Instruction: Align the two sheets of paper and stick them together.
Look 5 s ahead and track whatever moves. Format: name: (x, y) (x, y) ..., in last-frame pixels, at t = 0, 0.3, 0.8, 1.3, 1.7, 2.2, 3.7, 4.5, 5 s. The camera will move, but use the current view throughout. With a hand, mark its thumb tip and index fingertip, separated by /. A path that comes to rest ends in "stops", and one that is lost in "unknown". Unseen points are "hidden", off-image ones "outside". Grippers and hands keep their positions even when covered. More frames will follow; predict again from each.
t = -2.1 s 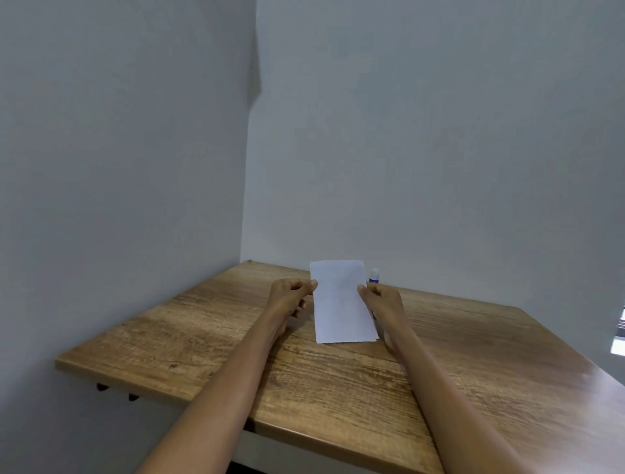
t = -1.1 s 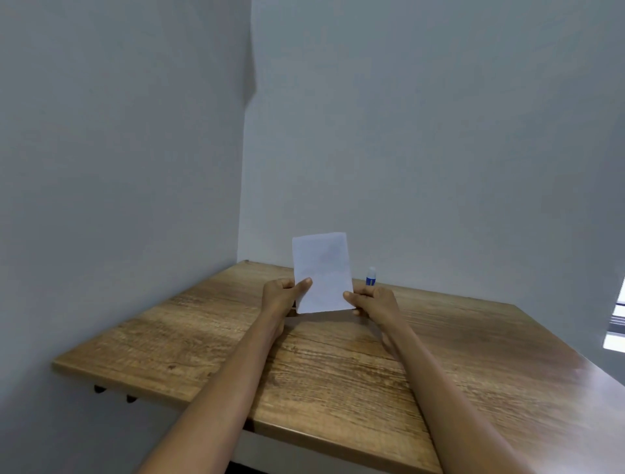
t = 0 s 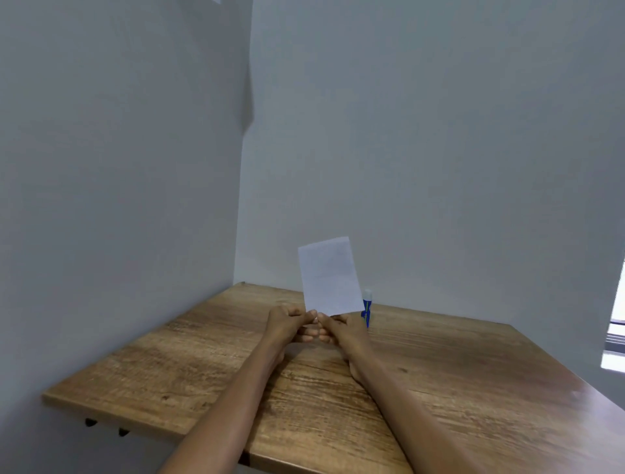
white paper sheets: (330, 277) (327, 276) (337, 287) (326, 286) (329, 306) (342, 289) (343, 276) (317, 291) (326, 297)
left hand: (317, 312)/(316, 317) (316, 312)/(314, 316) (311, 312)/(309, 318) (328, 315)/(328, 321) (326, 320)/(327, 330) (328, 305)/(330, 313) (328, 299)/(334, 304) (326, 320)/(320, 317) (332, 327)/(325, 332)
right hand: (318, 315)/(315, 317) (343, 308)/(342, 314) (348, 311)/(352, 319) (334, 303)/(335, 314) (339, 309)/(347, 322) (367, 300)/(365, 304) (351, 308)/(352, 303) (371, 299)/(367, 308) (367, 305)/(366, 308)

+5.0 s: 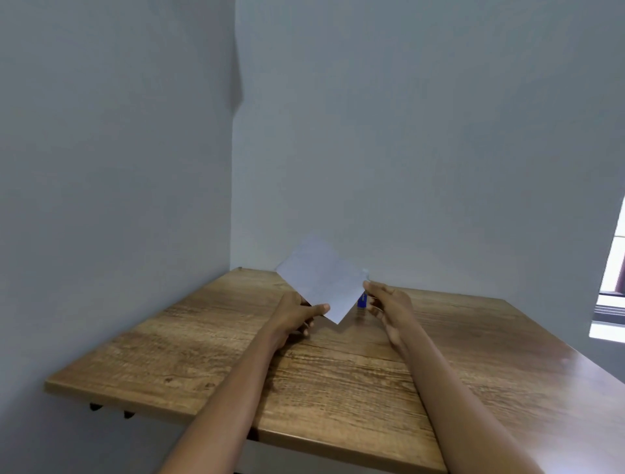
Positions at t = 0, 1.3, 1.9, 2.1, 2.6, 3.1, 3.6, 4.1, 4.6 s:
white paper sheets: (323, 278) (321, 271) (341, 288) (339, 286) (330, 289) (317, 308) (328, 304) (344, 318) (345, 334)
left hand: (330, 306)/(324, 311) (312, 284)/(313, 287) (329, 301)/(330, 306) (327, 301)/(326, 307) (315, 282)/(309, 301) (272, 271)/(275, 279) (317, 291)/(315, 293) (335, 305)/(335, 308) (317, 291)/(317, 302)
right hand: (364, 283)/(363, 287) (341, 286)/(333, 292) (354, 279)/(346, 285) (355, 275)/(348, 286) (347, 283)/(340, 295) (330, 297)/(328, 310) (338, 285)/(335, 300) (354, 279)/(354, 297) (339, 289)/(338, 302)

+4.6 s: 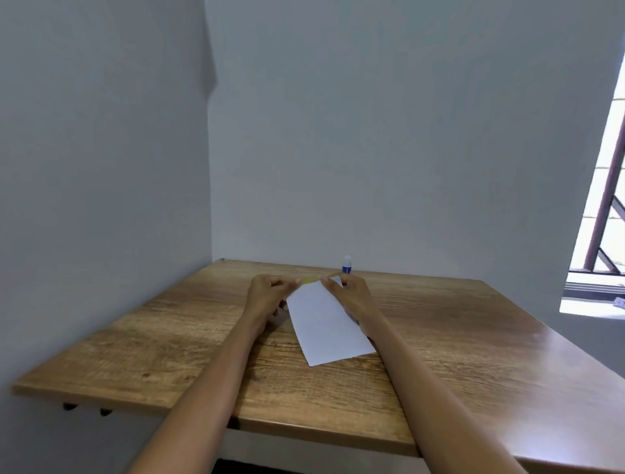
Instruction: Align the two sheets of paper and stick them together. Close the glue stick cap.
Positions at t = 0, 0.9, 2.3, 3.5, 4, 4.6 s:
white paper sheets: (328, 322) (321, 306) (311, 279) (322, 260) (421, 290) (416, 300)
left hand: (299, 280)/(300, 291) (297, 282)/(298, 288) (295, 274)/(294, 290) (298, 277)/(302, 279) (403, 296)/(396, 290) (362, 271)/(363, 278)
right hand: (321, 277)/(321, 290) (325, 277)/(330, 296) (334, 280)/(328, 294) (347, 284)/(344, 289) (458, 303)/(458, 304) (437, 292)/(429, 282)

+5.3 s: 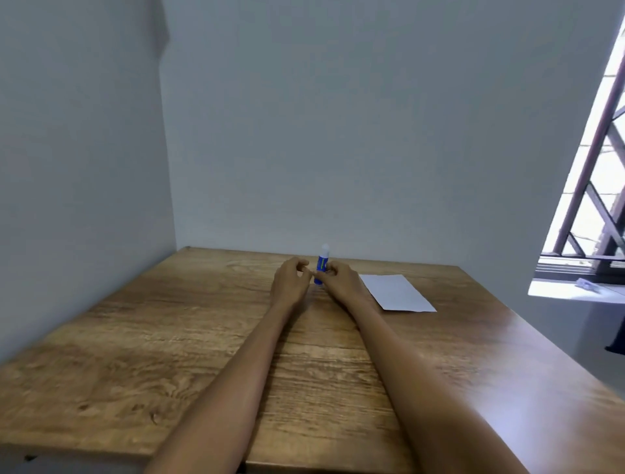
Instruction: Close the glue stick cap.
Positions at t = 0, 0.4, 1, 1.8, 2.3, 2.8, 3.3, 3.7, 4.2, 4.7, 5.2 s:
blue glue stick: (321, 267) (313, 261) (306, 261) (307, 259) (304, 255) stops
left hand: (307, 269)/(306, 263) (315, 257)/(322, 262) (312, 259)/(315, 253) (311, 254)/(315, 249) (308, 251)/(311, 243) (307, 250)/(310, 241) (303, 247)/(307, 239) (306, 251)/(312, 243) stops
right hand: (314, 269)/(318, 277) (314, 277)/(305, 279) (306, 274)/(299, 275) (293, 274)/(304, 279) (295, 271)/(302, 273) (298, 268)/(297, 264) (301, 267)/(293, 268) (299, 271)/(294, 264) (304, 270)/(297, 268) (302, 270)/(295, 268) (303, 270)/(302, 278)

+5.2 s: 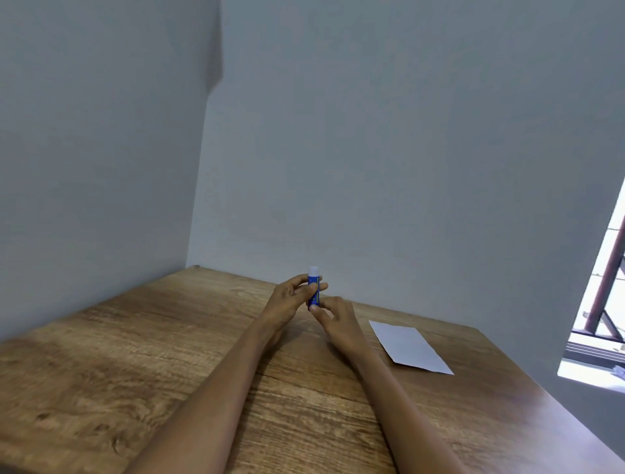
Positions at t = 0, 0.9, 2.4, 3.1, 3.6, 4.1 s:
blue glue stick: (313, 288) (284, 284) (300, 302) (297, 300) (308, 300) (309, 309)
yellow glue cap: hidden (288, 310) (308, 285) (306, 285) (310, 280) (314, 288)
left hand: (318, 283)/(324, 277) (291, 281)/(285, 276) (310, 299)/(307, 293) (304, 298)/(301, 290) (306, 274)/(329, 292) (308, 283)/(327, 295)
right hand: (311, 305)/(308, 313) (300, 313)/(313, 296) (308, 281)/(308, 277) (299, 284)/(307, 280) (307, 306)/(308, 296) (306, 314)/(315, 298)

